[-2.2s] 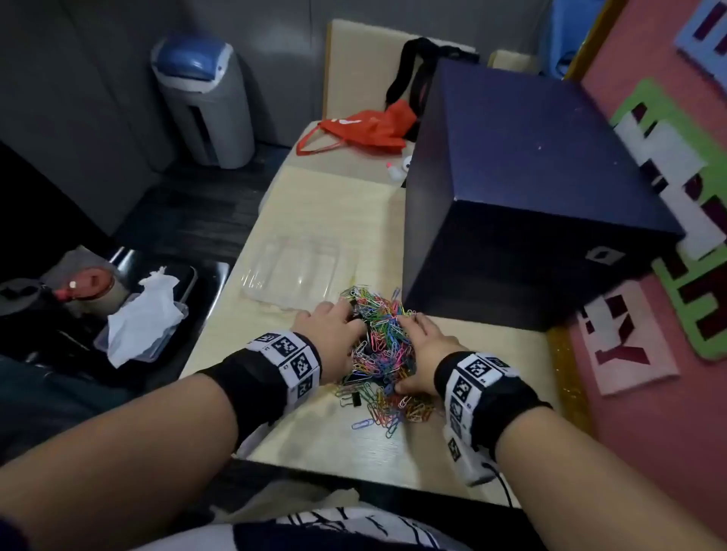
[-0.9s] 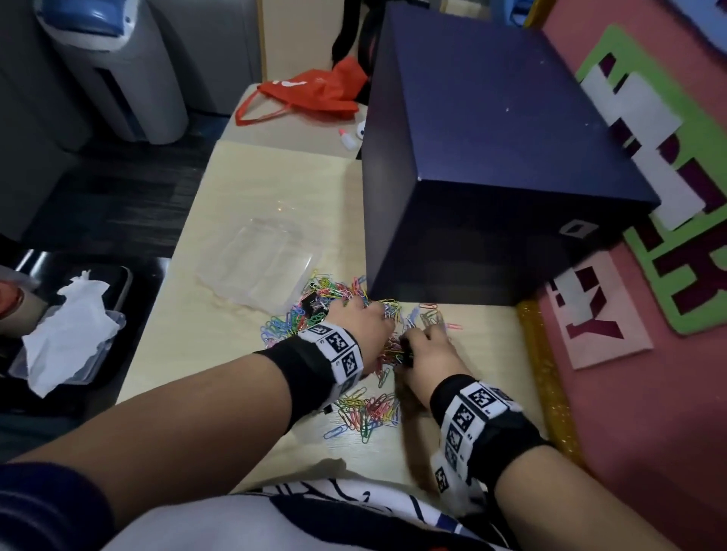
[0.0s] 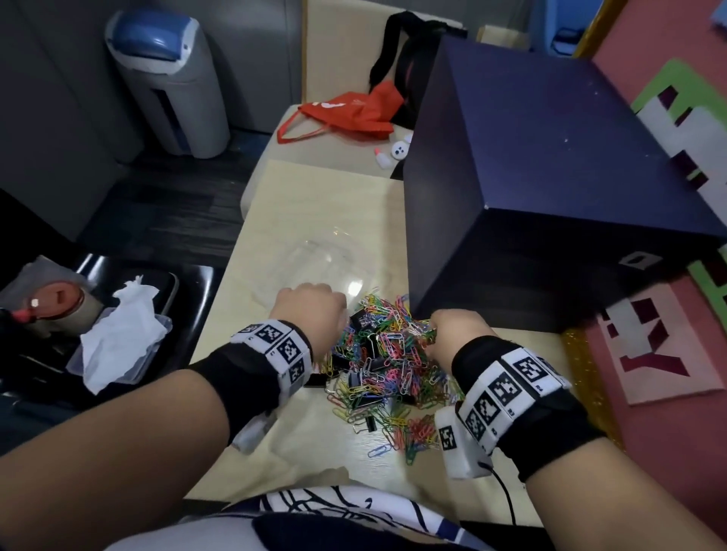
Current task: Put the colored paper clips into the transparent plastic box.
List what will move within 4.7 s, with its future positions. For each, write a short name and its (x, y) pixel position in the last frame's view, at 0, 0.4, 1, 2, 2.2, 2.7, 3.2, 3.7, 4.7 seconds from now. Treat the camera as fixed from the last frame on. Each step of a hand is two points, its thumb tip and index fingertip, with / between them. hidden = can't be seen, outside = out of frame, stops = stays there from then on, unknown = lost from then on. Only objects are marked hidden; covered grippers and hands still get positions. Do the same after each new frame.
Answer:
pile of colored paper clips: (384, 364) (368, 366) (368, 366) (402, 348) (414, 362) (397, 373) (344, 346) (380, 374) (393, 380)
transparent plastic box: (318, 270) (310, 286) (319, 282) stops
black binder clip: hidden hidden hidden hidden hidden hidden hidden (406, 349) (434, 370)
left hand: (343, 303)/(338, 304) (292, 313)/(289, 311) (323, 299)/(323, 280) (417, 398)/(430, 362) (417, 372)/(428, 357) (413, 328)/(411, 321) (317, 294)/(314, 280) (369, 343)/(388, 333) (394, 328)/(402, 306)
right hand: (434, 340)/(435, 331) (357, 292)/(357, 283) (421, 346)/(418, 338) (435, 410)/(445, 363) (463, 392)/(446, 373) (453, 356)/(448, 353) (340, 277)/(341, 255) (410, 364)/(405, 333) (449, 371)/(434, 358)

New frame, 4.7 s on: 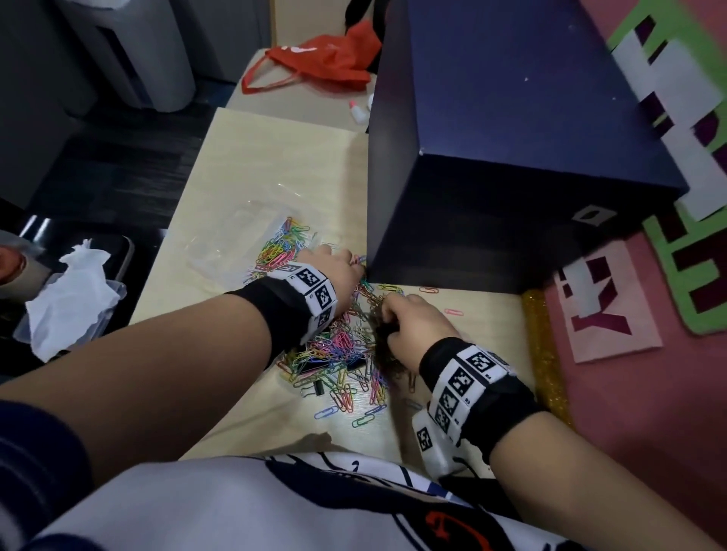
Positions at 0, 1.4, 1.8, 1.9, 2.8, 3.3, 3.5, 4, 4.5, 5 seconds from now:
pile of colored paper clips: (343, 343) (326, 331) (315, 327) (307, 329) (336, 344) (370, 355) (378, 355) stops
black binder clip: (386, 332) (459, 303) stops
left hand: (347, 291)/(357, 268) (331, 243)/(333, 231) (262, 232)/(272, 226) (251, 229)/(265, 224) (320, 336)/(336, 321) (352, 356)/(371, 333) (360, 339)/(369, 329) (388, 332)/(392, 303) (379, 308)/(374, 297) (379, 315)/(379, 313)
right hand: (399, 333)/(385, 320) (376, 340)/(365, 316) (360, 297)/(360, 291) (326, 281)/(335, 274) (396, 335)/(373, 307) (384, 396)/(412, 327) (402, 355)/(430, 325) (457, 337)/(453, 323) (429, 331)/(414, 294) (473, 334)/(453, 306)

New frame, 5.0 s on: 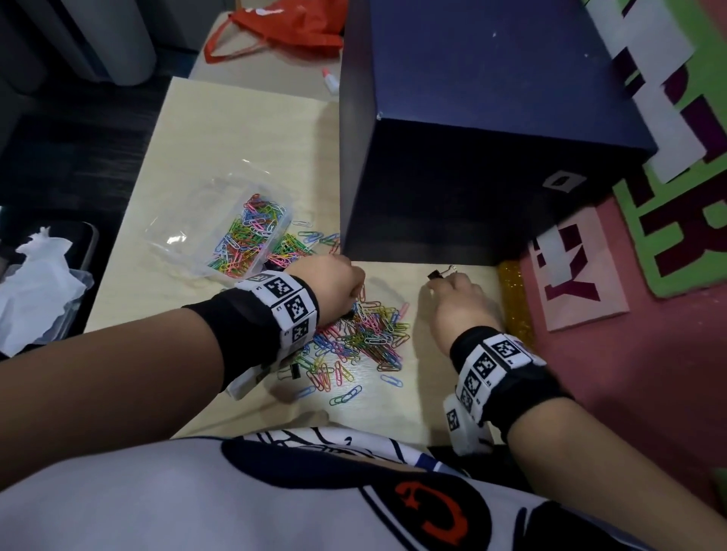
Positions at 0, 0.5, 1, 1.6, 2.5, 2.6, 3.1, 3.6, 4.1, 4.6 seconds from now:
black binder clip: hidden (376, 308) (433, 276) (445, 284) stops
large black binder clip: hidden hidden hidden hidden (285, 336) (285, 336) (286, 336) (323, 318) (364, 302) (427, 286)
small black binder clip: hidden hidden hidden hidden hidden hidden hidden hidden (327, 275) (385, 285)
left hand: (353, 293)/(353, 291) (350, 320)/(353, 300) (319, 307)/(328, 287) (288, 333)/(313, 309) (255, 338)/(265, 317) (260, 336)/(265, 317) (267, 343)/(270, 313) (282, 324)/(277, 304) (328, 277)/(311, 266) (351, 290)/(365, 268)
right hand: (448, 308)/(429, 281) (376, 314)/(370, 296) (422, 274)/(432, 262) (345, 319)/(343, 302) (276, 352)/(282, 319) (278, 352)/(282, 323) (284, 344)/(279, 317) (338, 339)/(316, 325) (354, 306)/(350, 298) (417, 290)/(426, 274)

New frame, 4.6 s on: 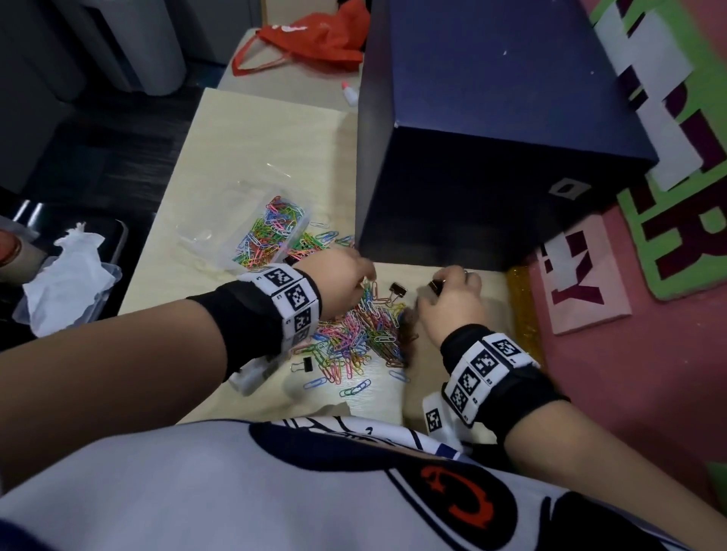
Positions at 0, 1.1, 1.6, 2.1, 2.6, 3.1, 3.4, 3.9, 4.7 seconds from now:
pile of colored paper clips: (352, 332) (338, 313) (322, 319) stops
left hand: (365, 286)/(378, 267) (343, 272)/(342, 255) (248, 225)/(251, 213) (249, 235)/(261, 231) (289, 309)/(320, 294) (284, 304)/(311, 287) (286, 280)/(306, 266) (313, 268)/(324, 257) (385, 273)/(394, 263)
right hand: (427, 290)/(436, 275) (388, 298)/(383, 291) (295, 232)/(302, 225) (345, 272)/(340, 265) (343, 319)/(348, 288) (343, 302)/(331, 284) (361, 285)/(351, 277) (349, 304)/(340, 288) (444, 279)/(452, 283)

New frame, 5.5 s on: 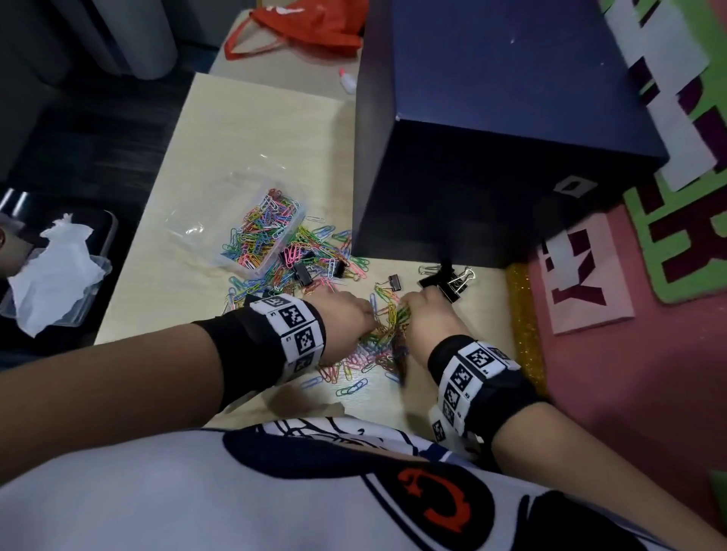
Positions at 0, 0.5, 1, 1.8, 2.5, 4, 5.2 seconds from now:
left hand: (354, 332)/(373, 323) (320, 298)/(343, 275) (332, 295)/(338, 282) (298, 286)/(302, 276) (279, 316)/(285, 297) (367, 286)/(373, 262) (348, 264)/(341, 255)
right hand: (423, 333)/(403, 303) (386, 304)/(373, 286) (412, 296)/(409, 269) (394, 274)/(403, 254) (305, 294)/(301, 275) (404, 267)/(404, 274) (367, 312)/(344, 301)

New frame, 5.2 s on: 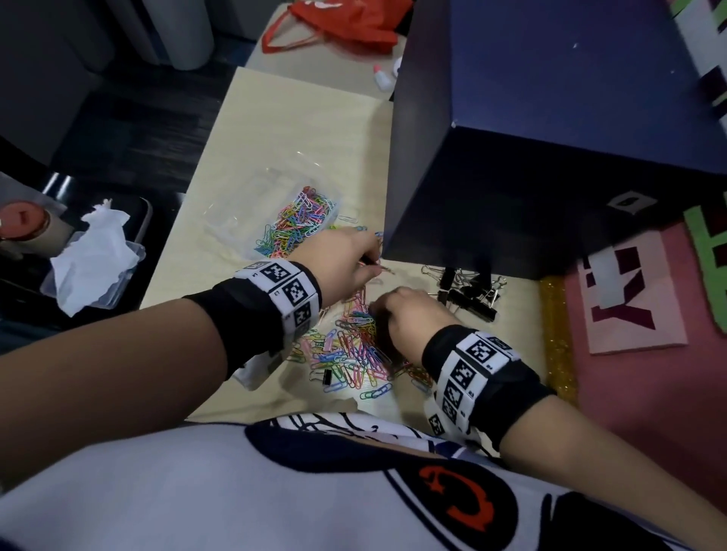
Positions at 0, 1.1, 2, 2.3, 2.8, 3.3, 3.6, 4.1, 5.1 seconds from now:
pile of colored paper clips: (352, 339) (352, 339) (352, 339) (352, 339) (378, 342) (365, 326) (360, 322) (321, 307) (313, 311)
small pink binder clip: hidden hidden (389, 305) (459, 290) (459, 298) (459, 298) (459, 298) hidden hidden
left hand: (381, 267)/(374, 257) (326, 366)/(299, 349) (314, 350)/(302, 348) (366, 317)/(346, 309) (333, 380)/(363, 307) (344, 323)/(348, 307) (352, 298)/(354, 284) (276, 223)/(292, 206) (256, 237)/(272, 211)
right hand: (396, 316)/(372, 303) (340, 332)/(338, 320) (380, 307)/(388, 301) (458, 289)/(470, 277) (374, 382)/(409, 317) (383, 332)/(380, 311) (394, 327)/(390, 310) (350, 276)/(360, 267) (313, 218)/(302, 214)

